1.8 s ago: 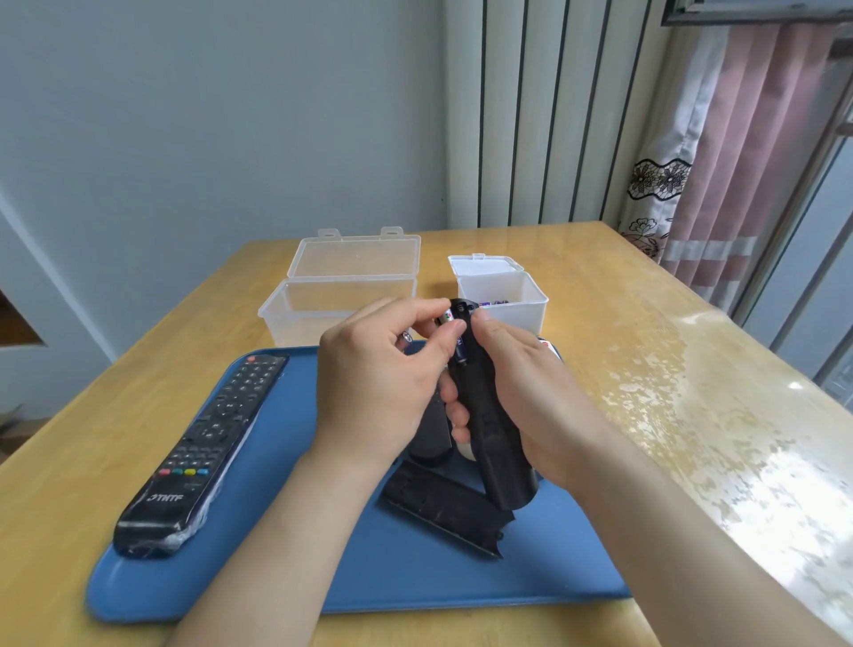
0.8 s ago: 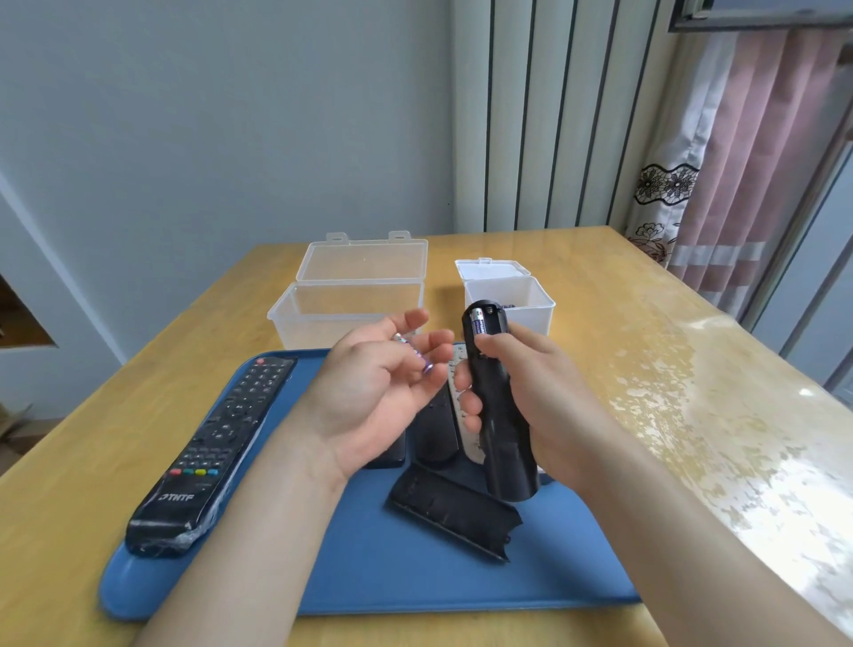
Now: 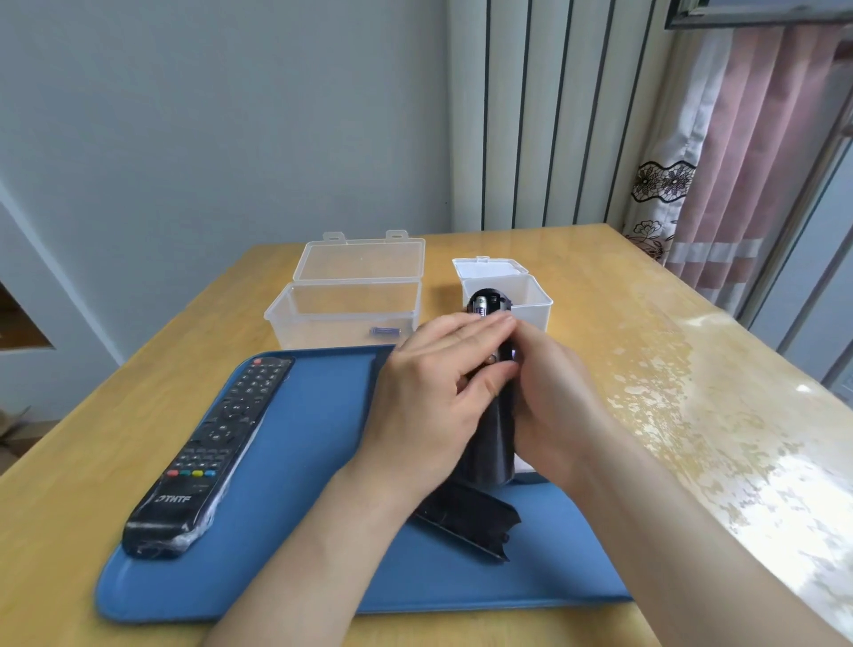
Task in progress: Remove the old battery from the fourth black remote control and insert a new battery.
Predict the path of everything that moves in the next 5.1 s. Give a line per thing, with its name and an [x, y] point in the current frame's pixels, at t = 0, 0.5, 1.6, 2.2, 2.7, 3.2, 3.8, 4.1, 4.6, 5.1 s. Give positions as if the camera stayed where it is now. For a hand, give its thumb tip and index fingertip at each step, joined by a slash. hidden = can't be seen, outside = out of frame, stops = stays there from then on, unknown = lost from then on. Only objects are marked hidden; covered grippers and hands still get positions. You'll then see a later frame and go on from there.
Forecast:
slim black remote control: [492, 394] [478, 398] [518, 404] [512, 456] [482, 322] [493, 341] [499, 333] [500, 342] [528, 369] [527, 378]
long curved black battery cover: [462, 515] [462, 515] [479, 513] [432, 381] [417, 335] [455, 365] [471, 356] [476, 369] [528, 390] [530, 403]
purple AAA battery: [480, 308] [460, 326] [477, 330] hidden hidden hidden hidden hidden hidden hidden
purple AAA battery: [448, 328] [474, 323] [491, 326] hidden hidden hidden hidden hidden hidden hidden
left hand: [506, 358]/[504, 313] [480, 335]/[481, 294] [468, 516]/[492, 500] [435, 389]/[449, 371] [419, 332]/[434, 338] [477, 358]/[477, 331] [485, 367]/[487, 318] [485, 393]/[501, 315] [551, 463]/[537, 343] [565, 474]/[543, 345]
right hand: [483, 324]/[459, 338] [471, 314]/[430, 321] [478, 342]/[461, 360] [486, 321]/[420, 409] [496, 321]/[494, 300] [513, 299]/[484, 322] [525, 292]/[488, 313] [521, 298]/[497, 326] [540, 287]/[512, 277] [546, 283]/[504, 290]

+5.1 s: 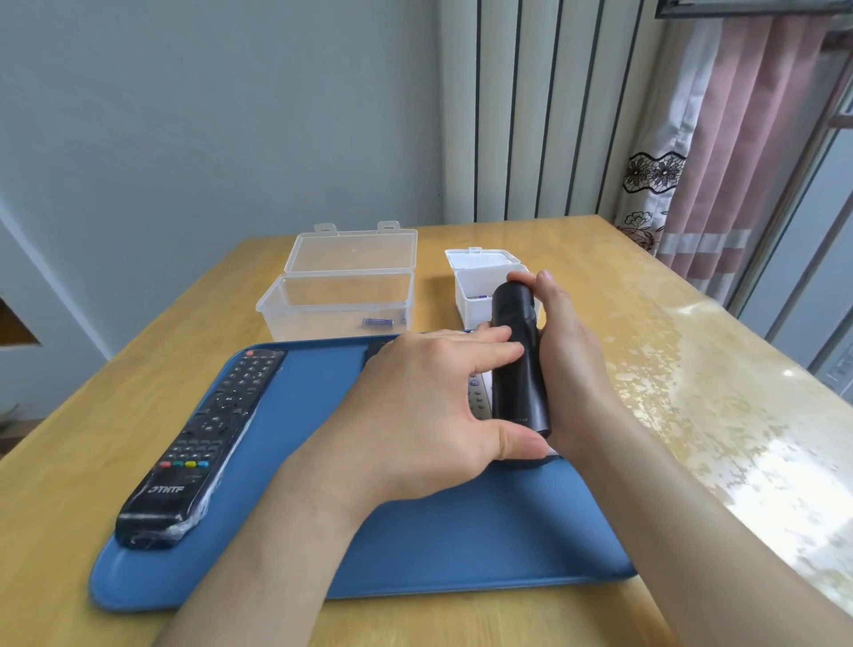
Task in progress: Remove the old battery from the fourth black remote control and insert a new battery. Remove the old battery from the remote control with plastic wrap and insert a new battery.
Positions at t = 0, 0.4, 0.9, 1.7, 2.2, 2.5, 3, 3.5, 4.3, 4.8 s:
slim black remote control: [518, 363] [489, 350] [310, 399] [311, 428] [311, 428] [311, 428] [311, 428] [311, 428] [311, 428] hidden
black remote in plastic wrap: [208, 440] [208, 440] [208, 440] [237, 440] [368, 341] [412, 337] [416, 344] [449, 333] [464, 330] [453, 320]
small flat black battery cover: hidden hidden hidden hidden [394, 391] [434, 397] [428, 419] [448, 366] [385, 543] [385, 543]
left hand: [556, 456]/[534, 331] [519, 394]/[500, 299] [319, 371]/[333, 341] [270, 405]/[261, 344] [343, 278]/[374, 268] [408, 296]/[436, 263] [396, 292]/[416, 250] [448, 327]/[443, 311] [379, 318]/[410, 313] [453, 371]/[462, 291]
right hand: [537, 270]/[496, 278] [503, 280]/[503, 253] [400, 386]/[378, 349] [380, 426]/[361, 410] [388, 345]/[346, 376] [421, 347]/[385, 364] [440, 384]/[392, 360] [444, 323]/[402, 329] [478, 309]/[441, 329] [475, 301]/[438, 318]

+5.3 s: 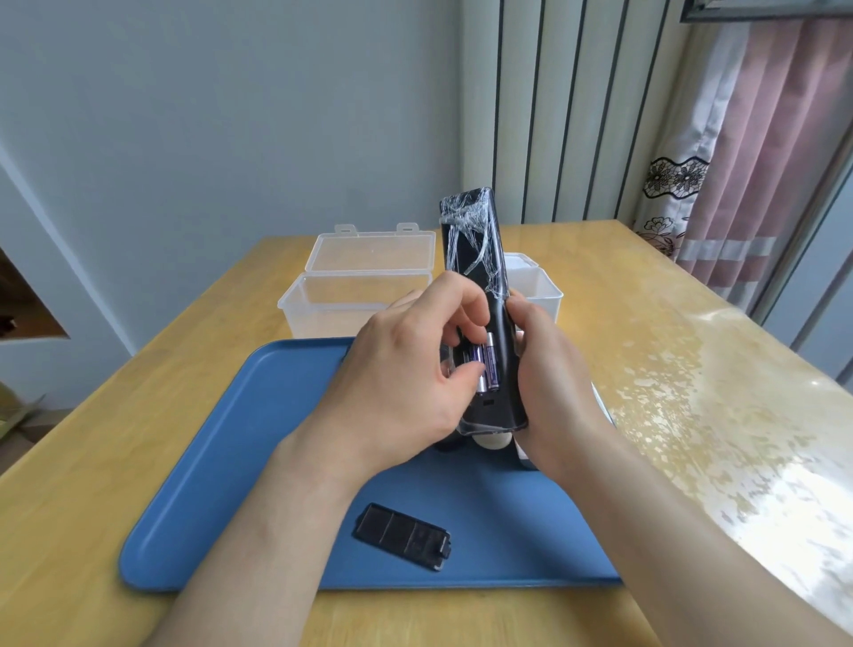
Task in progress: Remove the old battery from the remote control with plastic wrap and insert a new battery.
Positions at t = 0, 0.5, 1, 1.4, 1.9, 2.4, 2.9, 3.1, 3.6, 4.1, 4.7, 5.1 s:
black remote in plastic wrap: [482, 313] [489, 312] [477, 321] [478, 327] [481, 312] [477, 310] [474, 312] [479, 307] [493, 300] [485, 303] [496, 305] [484, 311]
purple AAA battery: [477, 364] [483, 371] [483, 368] [482, 365] [481, 362] [484, 367] [480, 364] [479, 363] [497, 354] [487, 359] [498, 359] [449, 296]
purple AAA battery: [490, 362] [494, 363] [482, 377] [479, 384] [495, 358] [496, 361] [492, 370] [493, 358] [508, 343] [497, 351] [511, 342] [497, 347]
left hand: [474, 363]/[484, 324] [485, 352]/[483, 326] [471, 338]/[479, 326] [467, 354]/[478, 330] [480, 353]/[471, 333] [494, 381]/[477, 350] [486, 389]/[472, 357] [483, 377]/[471, 350] [467, 347]/[484, 335] [491, 373]/[487, 342] [497, 367]/[518, 354] [430, 274]/[457, 280]
right hand: [497, 302]/[464, 321] [502, 305]/[465, 313] [489, 316]/[461, 326] [485, 315]/[456, 312] [495, 300]/[457, 313] [484, 301]/[443, 295] [483, 310]/[451, 307] [492, 303]/[459, 307] [505, 298]/[482, 305] [499, 305]/[470, 308] [507, 306]/[487, 309] [494, 301]/[470, 304]

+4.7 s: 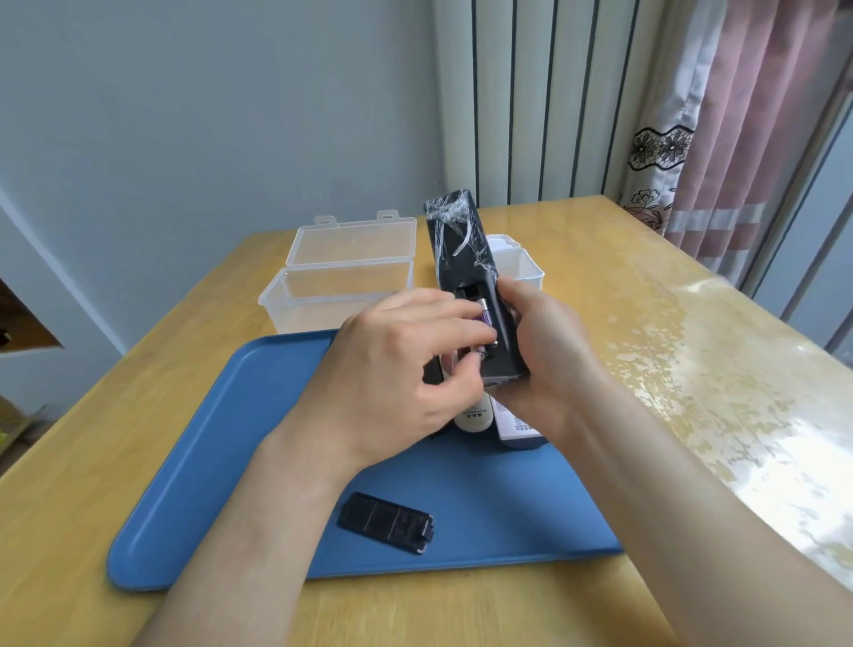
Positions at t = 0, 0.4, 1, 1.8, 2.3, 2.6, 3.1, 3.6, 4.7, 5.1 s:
black remote in plastic wrap: [472, 287] [461, 292] [454, 277] [446, 283] [439, 292] [447, 299] [236, 421] [221, 363] stops
purple AAA battery: [472, 340] [417, 280] hidden hidden hidden hidden hidden hidden hidden hidden
purple AAA battery: [486, 323] [473, 329] [464, 316] [443, 326] [429, 332] [426, 283] [245, 308] hidden hidden hidden
left hand: [470, 348]/[492, 334] [397, 259]/[423, 263] [473, 320]/[459, 313] [456, 311]/[446, 319] [452, 321]/[420, 323] [399, 274]/[400, 254] [253, 275]/[281, 254] [448, 235]/[483, 220] [358, 305]/[356, 302] [352, 268]/[360, 260]
right hand: [481, 286]/[460, 291] [468, 283]/[443, 287] [472, 276]/[445, 291] [462, 287]/[443, 276] [460, 293]/[426, 293] [456, 281]/[427, 297] [245, 418]/[248, 424] [444, 218]/[430, 237] [392, 285]/[385, 286] [374, 263]/[371, 263]

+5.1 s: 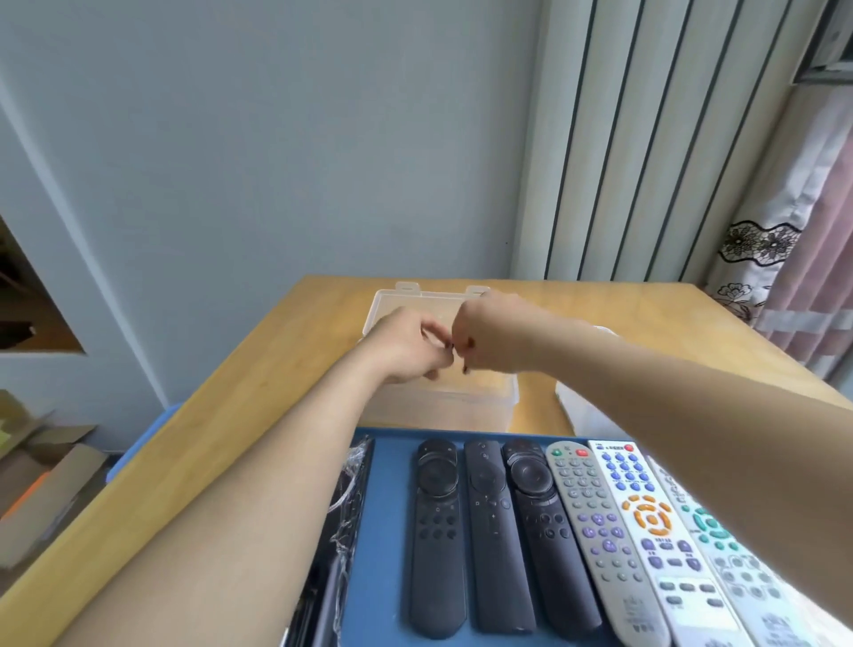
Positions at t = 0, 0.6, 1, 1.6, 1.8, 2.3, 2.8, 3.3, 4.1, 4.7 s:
black remote in plastic wrap: [336, 554] [336, 554] [336, 554] [308, 637] [302, 619] [677, 542] [699, 545] [679, 530] [706, 540] [714, 548]
purple AAA battery: hidden hidden hidden hidden hidden [488, 498] [567, 541] [694, 610] [677, 620] [677, 591]
purple AAA battery: hidden hidden hidden hidden hidden [460, 466] [509, 539] [604, 609] [566, 588] [551, 568]
left hand: [445, 358]/[455, 351] [477, 454]/[494, 481] [316, 496]/[349, 490] [274, 518]/[276, 562] [314, 492]/[304, 530] [490, 420]/[506, 441] [613, 502]/[616, 492] outside/[750, 610] [672, 611]/[701, 606] [717, 635]/[671, 560]
right hand: [469, 355]/[465, 352] [489, 496]/[529, 481] [430, 616]/[427, 616] [324, 585]/[361, 585] [332, 565]/[342, 568] [641, 446]/[568, 470] [674, 461]/[597, 474] [664, 460]/[596, 464] [710, 473]/[615, 427] [680, 461]/[634, 466]

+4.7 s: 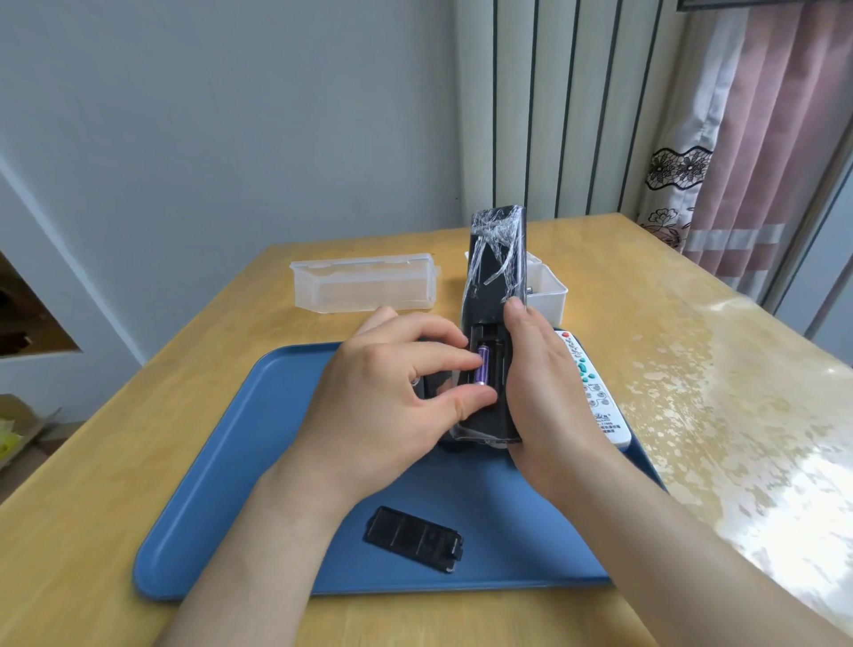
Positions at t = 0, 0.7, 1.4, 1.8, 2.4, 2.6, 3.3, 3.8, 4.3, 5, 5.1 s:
black remote in plastic wrap: [493, 327] [474, 335] [478, 336] [471, 333] [474, 325] [481, 321] [489, 335] [470, 352] [483, 327] [470, 332] [468, 332]
small flat black battery cover: [413, 539] [413, 539] [413, 539] [413, 539] [413, 539] [413, 539] [413, 539] [417, 331] [478, 356] [462, 373] [460, 374]
purple AAA battery: [481, 367] [468, 386] [479, 378] [469, 381] [473, 392] [476, 388] [487, 377] [475, 388] hidden hidden hidden
purple AAA battery: [404, 371] [401, 367] [420, 330] [426, 325] [480, 363] [490, 356] [500, 375] [487, 384] hidden hidden hidden
left hand: [495, 380]/[486, 355] [469, 373]/[457, 350] [434, 339]/[449, 302] [454, 334]/[460, 305] [501, 355]/[492, 330] [501, 351]/[484, 321] [432, 522]/[447, 487] [440, 319]/[444, 318] [498, 350]/[495, 319] [463, 347]/[449, 321] [467, 351]/[452, 322]
right hand: [507, 299]/[473, 306] [465, 318]/[451, 330] [470, 329]/[445, 336] [483, 304]/[435, 333] [495, 287]/[457, 296] [501, 284]/[453, 296] [480, 358]/[460, 337] [468, 322]/[441, 351] [481, 312]/[463, 328] [486, 293]/[442, 316] [482, 294]/[440, 318]

